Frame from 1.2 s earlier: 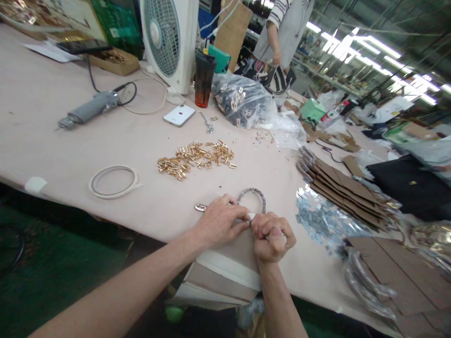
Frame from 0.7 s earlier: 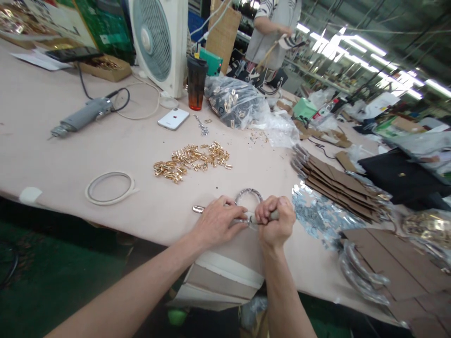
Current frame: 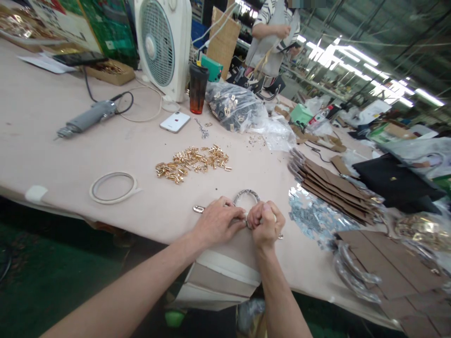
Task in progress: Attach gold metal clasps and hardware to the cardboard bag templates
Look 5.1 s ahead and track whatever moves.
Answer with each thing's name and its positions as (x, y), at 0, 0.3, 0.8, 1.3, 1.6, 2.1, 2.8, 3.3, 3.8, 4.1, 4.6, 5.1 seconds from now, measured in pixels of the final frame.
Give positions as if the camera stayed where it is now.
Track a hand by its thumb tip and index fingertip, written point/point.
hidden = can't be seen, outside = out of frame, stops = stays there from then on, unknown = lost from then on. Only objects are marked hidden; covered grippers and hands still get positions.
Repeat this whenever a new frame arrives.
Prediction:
grey cylindrical pressing tool: (258, 221) (256, 218) (260, 217) (257, 211) (256, 212) (252, 208) (256, 215) (251, 216) (259, 217) (268, 221) (266, 223) (289, 229)
left hand: (245, 225)/(246, 220) (245, 224)/(244, 219) (245, 225)/(246, 217) (245, 228)/(246, 217) (245, 227)/(246, 216) (245, 224)/(243, 219) (247, 229)/(242, 223) (247, 232)/(247, 220) (247, 232)/(246, 221) (248, 232)/(247, 219) (248, 231)/(248, 219) (247, 234)/(249, 202)
right hand: (266, 204)/(261, 219) (268, 199)/(263, 216) (272, 199)/(267, 215) (267, 188)/(262, 202) (264, 189)/(261, 203) (245, 197)/(247, 212) (248, 206)/(247, 222) (265, 193)/(260, 212) (265, 195)/(260, 216) (283, 201)/(276, 220) (282, 202)/(274, 219) (313, 209)/(304, 226)

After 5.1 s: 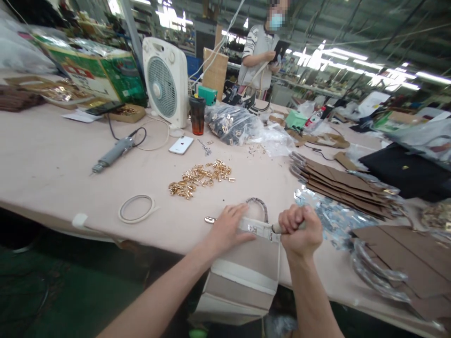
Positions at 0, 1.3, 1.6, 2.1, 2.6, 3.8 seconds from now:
grey cylindrical pressing tool: (288, 227) (239, 210) (242, 209) (236, 212) (244, 214) (233, 214)
left hand: (254, 238)/(253, 208) (233, 227)/(233, 224) (234, 227)/(234, 224) (233, 227)/(233, 224) (240, 234)/(238, 216) (239, 235)/(235, 219)
right hand: (305, 207)/(300, 223) (239, 188)/(240, 202) (249, 188)/(248, 201) (234, 192)/(237, 207) (254, 200)/(252, 215) (236, 192)/(237, 210)

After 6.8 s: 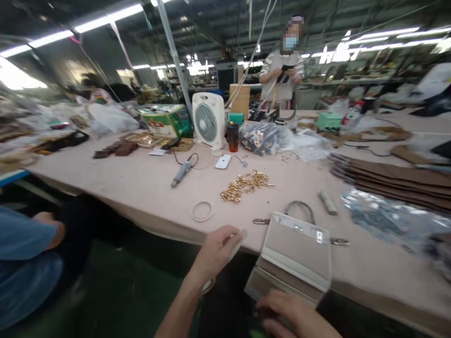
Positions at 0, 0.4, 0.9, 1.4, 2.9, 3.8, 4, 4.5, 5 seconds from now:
piece of white tape: (238, 242) (305, 267) (319, 272) (311, 255) (307, 246) (299, 247) (302, 251) (301, 249) (296, 250)
left hand: (241, 236)/(242, 242) (302, 263)/(301, 272) (315, 271)/(315, 282) (301, 247)/(299, 257) (308, 247)/(312, 246) (298, 255)/(304, 232) (302, 254)/(305, 248) (303, 254)/(306, 258) (296, 246)/(296, 255)
right hand: (271, 315)/(260, 311) (317, 272)/(308, 256) (320, 272)/(320, 276) (347, 271)/(344, 271) (317, 228)/(318, 225) (304, 253)/(296, 247) (306, 253)/(301, 254) (305, 254)/(302, 257) (307, 261)/(303, 265)

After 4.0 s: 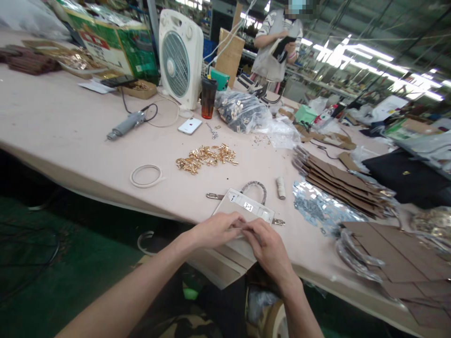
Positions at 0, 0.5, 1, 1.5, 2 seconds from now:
piece of white tape: (242, 230) (241, 228) (236, 230) (249, 205) (244, 202)
left hand: (242, 232)/(247, 227) (242, 232)/(245, 236) (238, 225)/(236, 232) (240, 234)/(241, 238) (240, 232)/(241, 238)
right hand: (246, 232)/(241, 232) (245, 232)/(241, 235) (244, 239)/(239, 243) (254, 201)/(251, 203) (250, 201)/(248, 204)

